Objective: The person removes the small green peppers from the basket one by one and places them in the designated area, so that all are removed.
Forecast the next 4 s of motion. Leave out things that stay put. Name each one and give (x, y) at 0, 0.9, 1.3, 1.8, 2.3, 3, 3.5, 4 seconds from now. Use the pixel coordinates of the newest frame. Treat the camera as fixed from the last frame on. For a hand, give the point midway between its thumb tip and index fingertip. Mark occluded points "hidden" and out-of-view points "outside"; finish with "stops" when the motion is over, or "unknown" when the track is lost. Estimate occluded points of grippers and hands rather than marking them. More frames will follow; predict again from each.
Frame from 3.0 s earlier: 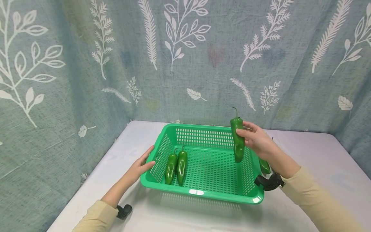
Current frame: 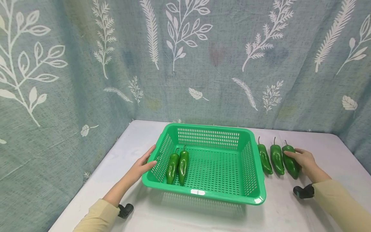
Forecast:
right hand: (284, 150) (288, 148) (293, 143) (290, 134) (282, 128) (256, 121) (234, 116) (211, 121)

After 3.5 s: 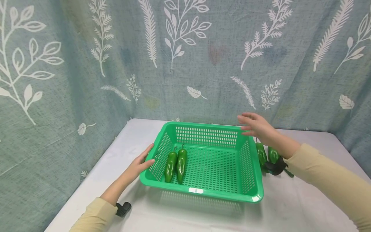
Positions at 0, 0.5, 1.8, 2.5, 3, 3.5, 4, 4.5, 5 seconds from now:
right hand: (233, 115) (210, 120) (180, 144) (176, 153) (175, 154) (173, 155) (173, 155) (175, 154) (181, 151)

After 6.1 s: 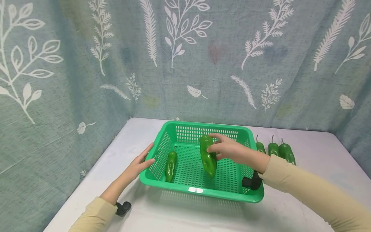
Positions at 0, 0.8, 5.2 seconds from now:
green pepper: (208, 155) (239, 155) (300, 164)
right hand: (200, 142) (233, 140) (302, 143)

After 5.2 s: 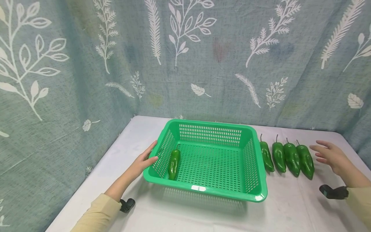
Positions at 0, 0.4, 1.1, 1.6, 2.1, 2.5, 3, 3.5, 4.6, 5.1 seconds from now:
right hand: (308, 142) (296, 135) (263, 119) (236, 116) (212, 120) (190, 133) (176, 144) (172, 148) (168, 156) (167, 154)

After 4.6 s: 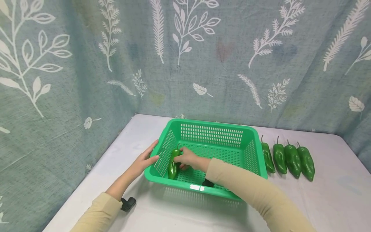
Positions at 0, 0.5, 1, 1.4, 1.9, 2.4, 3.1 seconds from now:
green pepper: (174, 164) (173, 163) (175, 162) (182, 160) (191, 159) (208, 157) (240, 150)
right hand: (170, 155) (168, 154) (170, 151) (178, 148) (186, 146) (203, 142) (236, 133)

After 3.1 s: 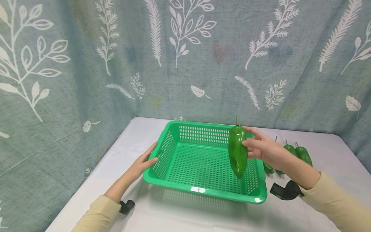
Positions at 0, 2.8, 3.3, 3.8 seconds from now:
green pepper: (238, 151) hidden hidden (317, 164)

